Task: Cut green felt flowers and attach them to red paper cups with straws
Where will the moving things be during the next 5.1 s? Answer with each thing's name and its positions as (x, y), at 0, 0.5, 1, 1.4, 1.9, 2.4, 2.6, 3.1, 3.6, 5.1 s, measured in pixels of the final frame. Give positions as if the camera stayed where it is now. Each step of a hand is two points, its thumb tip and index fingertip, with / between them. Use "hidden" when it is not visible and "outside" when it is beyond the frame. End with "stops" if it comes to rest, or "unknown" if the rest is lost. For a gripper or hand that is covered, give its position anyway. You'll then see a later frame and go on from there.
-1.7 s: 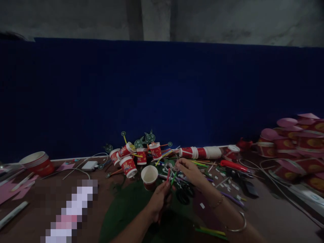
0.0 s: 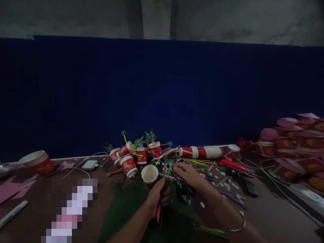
bunch of red and green straws: (163, 194) (166, 195) (165, 197) (166, 199) (164, 201) (164, 200) (161, 199) (159, 194) (161, 186) (159, 186)
left hand: (166, 177)/(173, 181) (169, 179)/(176, 184) (171, 182)/(178, 190) (170, 180)/(175, 188) (169, 180)/(171, 188) (167, 178)/(168, 185) (165, 176)/(166, 183) (160, 172)/(163, 178) (168, 176)/(168, 169) (167, 177)/(166, 172)
right hand: (174, 169)/(169, 169) (169, 172)/(170, 179) (170, 170)/(168, 168) (168, 175)/(165, 174) (168, 176)/(163, 173) (184, 160)/(181, 158) (183, 167)/(182, 168) (173, 169)/(169, 169) (171, 176)/(167, 173) (177, 170)/(173, 170)

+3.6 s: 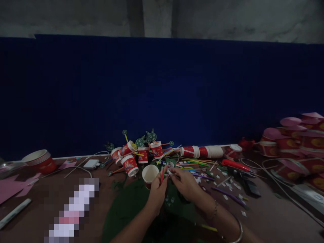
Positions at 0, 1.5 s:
right hand: (172, 175)/(168, 172) (178, 169)/(175, 170)

